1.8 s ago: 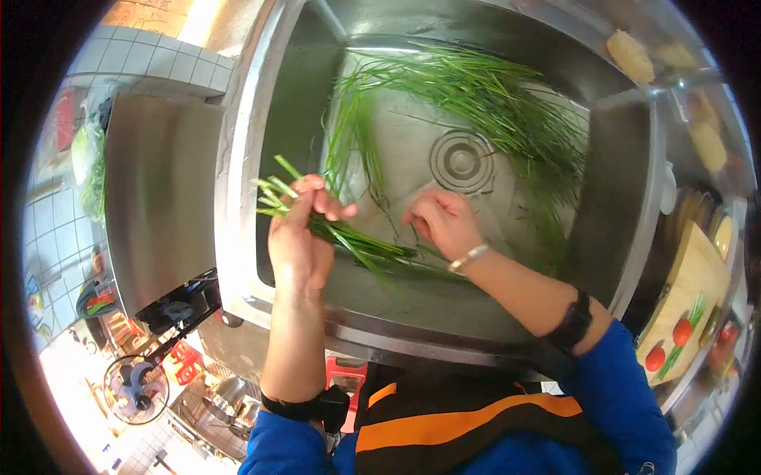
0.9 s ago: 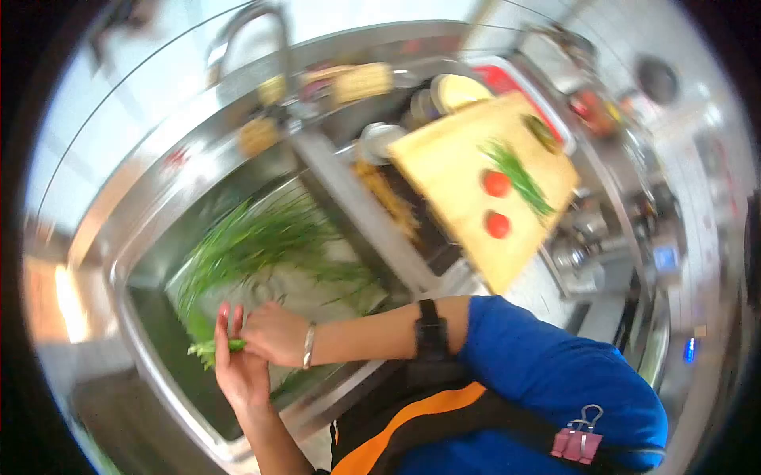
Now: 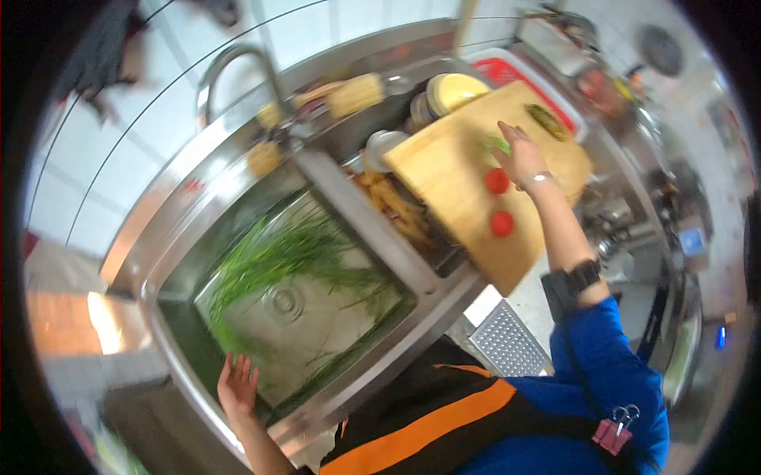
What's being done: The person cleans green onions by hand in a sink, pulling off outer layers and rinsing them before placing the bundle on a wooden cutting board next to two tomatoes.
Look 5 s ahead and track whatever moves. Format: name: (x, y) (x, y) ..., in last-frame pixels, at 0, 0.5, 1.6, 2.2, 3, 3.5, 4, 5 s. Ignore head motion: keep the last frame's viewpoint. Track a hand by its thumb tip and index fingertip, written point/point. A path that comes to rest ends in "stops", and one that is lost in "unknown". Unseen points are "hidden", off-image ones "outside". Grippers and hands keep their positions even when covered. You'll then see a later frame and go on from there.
bundle of trimmed green onions: (504, 151) (513, 165) stops
small bunch of green onions: (228, 332) (229, 346) (239, 353) (250, 340) (250, 339) (256, 329) (245, 309) (262, 335)
loose pile of green onions: (291, 252) (291, 252) (338, 225) (344, 288) stops
left hand: (225, 363)/(230, 352) (231, 342)/(222, 342) (230, 347)/(224, 344) (245, 340)/(248, 336) (247, 330)/(251, 328) (264, 354)/(265, 355) (238, 338)/(236, 336) (260, 326)/(260, 325)
right hand: (498, 145)/(503, 131) (290, 324)/(282, 318) (285, 250)/(286, 245) (238, 313)/(244, 312) (233, 307)/(231, 303) (249, 290)/(253, 289) (227, 295)/(232, 296) (253, 310)/(260, 309)

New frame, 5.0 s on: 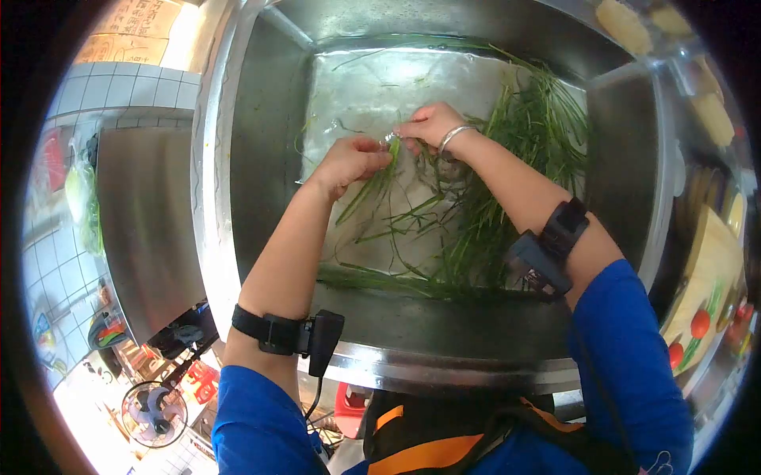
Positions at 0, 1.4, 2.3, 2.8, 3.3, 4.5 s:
small bunch of green onions: (380, 175) (350, 176) (395, 184) (397, 182) (366, 106) (365, 217)
left hand: (389, 160)/(387, 157) (347, 136)/(348, 137) (409, 161)/(399, 167) (410, 159)/(408, 154) (341, 78)/(345, 76) (374, 174)/(372, 168)
right hand: (397, 130)/(407, 139) (427, 161)/(427, 165) (482, 112)/(480, 114) (410, 130)/(413, 130) (414, 177)/(406, 170) (391, 172)/(390, 168)

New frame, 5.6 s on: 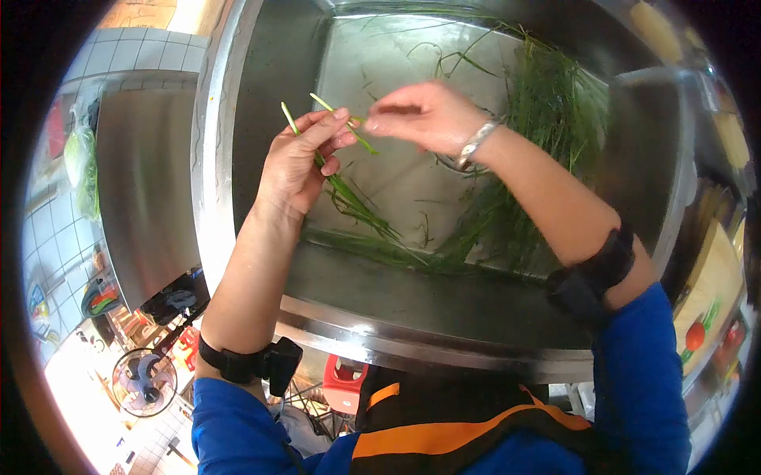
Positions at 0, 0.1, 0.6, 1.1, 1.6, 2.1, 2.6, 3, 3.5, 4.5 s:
small bunch of green onions: (331, 176) (334, 175) (326, 157) (313, 154) (325, 157) (355, 156) (349, 159) (299, 134) (283, 127) (286, 145)
left hand: (341, 113)/(339, 116) (346, 112)/(340, 116) (333, 91)/(334, 97) (315, 87)/(317, 93) (338, 88)/(338, 94) (367, 106)/(374, 112) (362, 103)/(371, 105) (273, 65)/(287, 68) (239, 66)/(251, 61) (261, 81)/(283, 68)
right hand: (375, 117)/(379, 115) (364, 136)/(372, 138) (372, 129)/(366, 142) (448, 143)/(457, 141) (358, 118)/(364, 126) (395, 114)/(394, 125) (396, 143)/(389, 134) (387, 141)/(379, 153) (380, 126)/(365, 139) (394, 71)/(391, 41)

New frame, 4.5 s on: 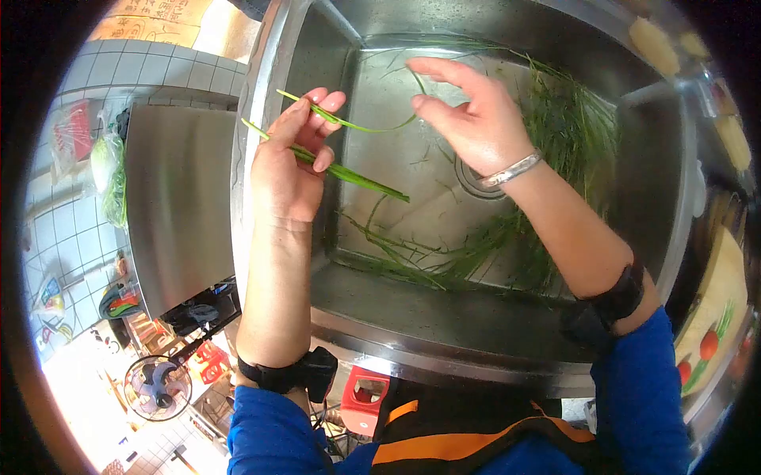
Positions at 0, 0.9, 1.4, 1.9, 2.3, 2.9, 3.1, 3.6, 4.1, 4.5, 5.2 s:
small bunch of green onions: (323, 164) (296, 172) (300, 178) (296, 186) (239, 210) (263, 241) (273, 236) (368, 181) (368, 208) (351, 193) (299, 165)
loose pile of green onions: (562, 154) (562, 154) (562, 154) (562, 154) (562, 154) (554, 171) (563, 181) stops
left hand: (300, 104)/(319, 93) (230, 139)/(236, 136) (231, 131)/(235, 128) (223, 131)/(228, 124) (159, 170)/(165, 168) (216, 184)/(232, 178) (234, 176)/(252, 167) (394, 186)/(389, 177) (410, 154)/(412, 157) (378, 131)/(373, 131) (282, 101)/(279, 107)
right hand: (422, 99)/(417, 70) (421, 144)/(421, 131) (388, 161)/(384, 184) (397, 201)/(390, 200) (413, 183)/(412, 183) (474, 140)/(472, 129) (466, 172)/(455, 167) (465, 171)/(466, 172) (425, 122)/(417, 140) (408, 162)/(404, 179) (435, 140)/(421, 145)

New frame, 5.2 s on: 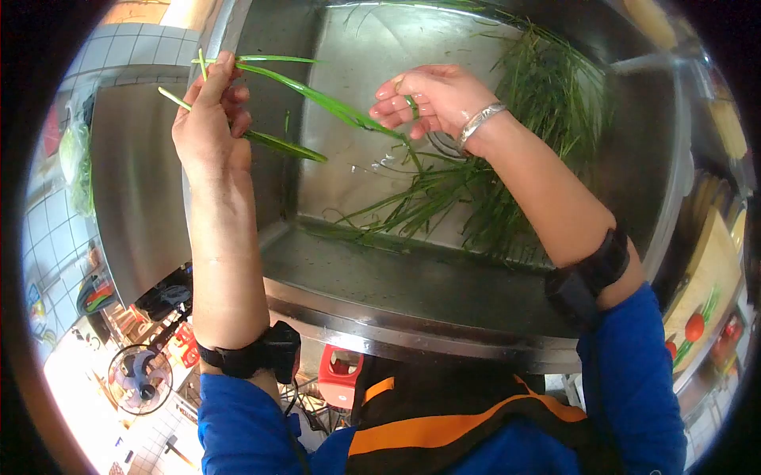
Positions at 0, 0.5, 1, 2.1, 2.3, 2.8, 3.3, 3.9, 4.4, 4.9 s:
small bunch of green onions: (245, 123) (241, 125) (236, 123) (223, 140) (203, 153) (227, 153) (233, 180) (254, 170) (263, 177) (271, 183)
loose pile of green onions: (541, 131) (541, 131) (541, 131) (553, 132) (567, 114) (534, 70) stops
left hand: (226, 57)/(225, 64) (219, 53)/(214, 62) (199, 65)/(194, 77) (154, 124)/(167, 110) (154, 126)/(165, 112) (201, 79)/(222, 67) (214, 110)/(230, 99) (255, 94)/(273, 87) unknown
right hand: (396, 89)/(381, 96) (370, 134)/(351, 142) (386, 109)/(378, 123) (515, 212)/(506, 203) (567, 220)/(558, 211) (425, 56)/(409, 42) (457, 68)/(459, 59) (419, 110)/(422, 111) (373, 122)/(370, 119) (350, 111)/(339, 123)

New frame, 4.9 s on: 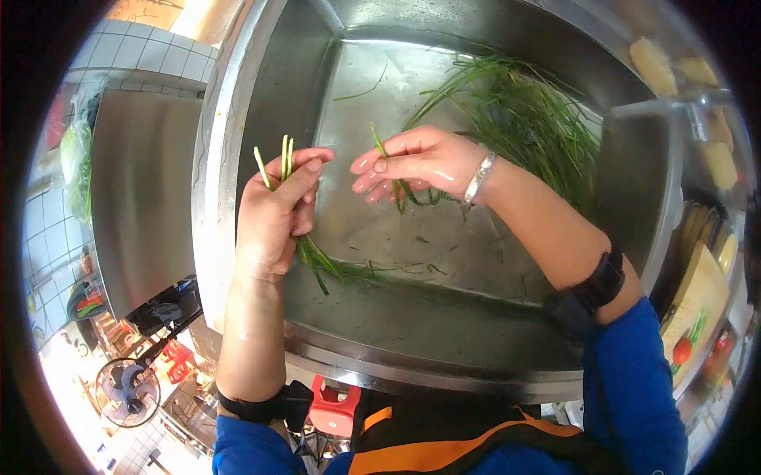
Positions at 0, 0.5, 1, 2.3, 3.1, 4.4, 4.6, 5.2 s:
small bunch of green onions: (295, 228) (321, 220) (330, 215) (286, 203) (242, 201) (231, 250) (240, 258) (319, 211)
left hand: (316, 162)/(328, 157) (343, 140)/(341, 144) (365, 140)/(358, 145) (309, 119)/(310, 122) (219, 118)/(226, 105) (178, 175)/(191, 169) (212, 188)/(224, 177) (366, 153)/(364, 152)
right hand: (376, 163)/(362, 172) (400, 193)/(387, 209) (440, 176)/(429, 160) (385, 200)/(373, 207) (384, 199)/(380, 212) (385, 210)/(386, 206) (379, 199)/(385, 202) (378, 186)/(370, 185)

